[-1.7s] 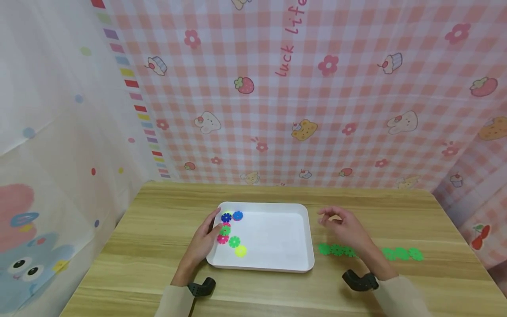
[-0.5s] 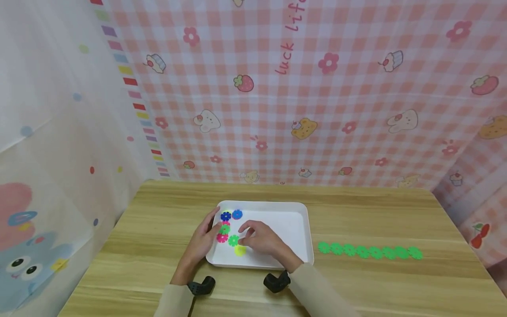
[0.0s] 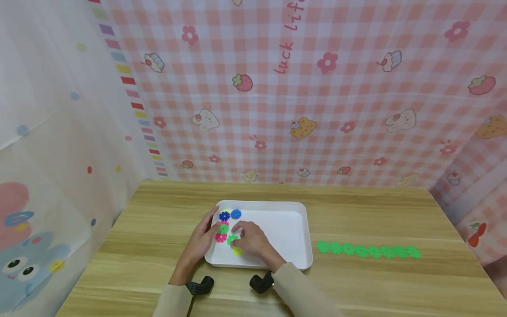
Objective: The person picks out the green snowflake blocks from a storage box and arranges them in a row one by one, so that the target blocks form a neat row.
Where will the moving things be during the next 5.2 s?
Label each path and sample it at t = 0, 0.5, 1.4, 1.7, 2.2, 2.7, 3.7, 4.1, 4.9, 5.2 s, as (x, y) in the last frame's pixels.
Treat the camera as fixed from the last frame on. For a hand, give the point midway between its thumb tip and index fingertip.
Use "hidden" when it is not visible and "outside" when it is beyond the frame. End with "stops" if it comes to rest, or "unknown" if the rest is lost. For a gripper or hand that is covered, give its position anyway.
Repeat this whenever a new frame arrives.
green snowflake block: (232, 240) (233, 240) (246, 235) (261, 228) (293, 220) (338, 222) (427, 244) (429, 250) stops
right hand: (232, 236) (233, 237) (246, 228) (260, 222) (291, 215) (334, 215) (418, 234) (423, 239) (418, 241) (419, 241)

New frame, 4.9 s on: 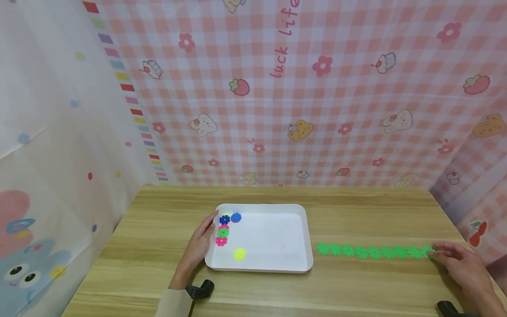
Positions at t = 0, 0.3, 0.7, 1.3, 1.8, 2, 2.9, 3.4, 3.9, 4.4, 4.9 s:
right hand: (419, 241) (420, 241) (409, 232) (329, 219) (272, 226) (255, 228) (225, 228) stops

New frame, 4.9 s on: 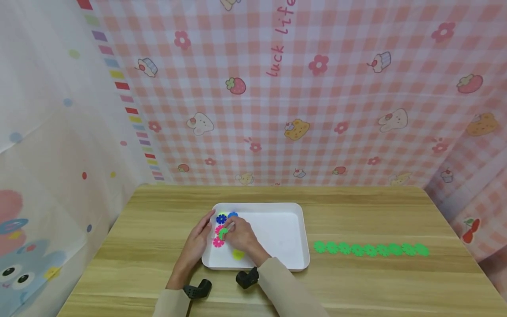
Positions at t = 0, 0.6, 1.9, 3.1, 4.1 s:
green snowflake block: (223, 233) (237, 228) (330, 215) (436, 241) hidden
right hand: (224, 230) (236, 223) (326, 209) (428, 233) unknown

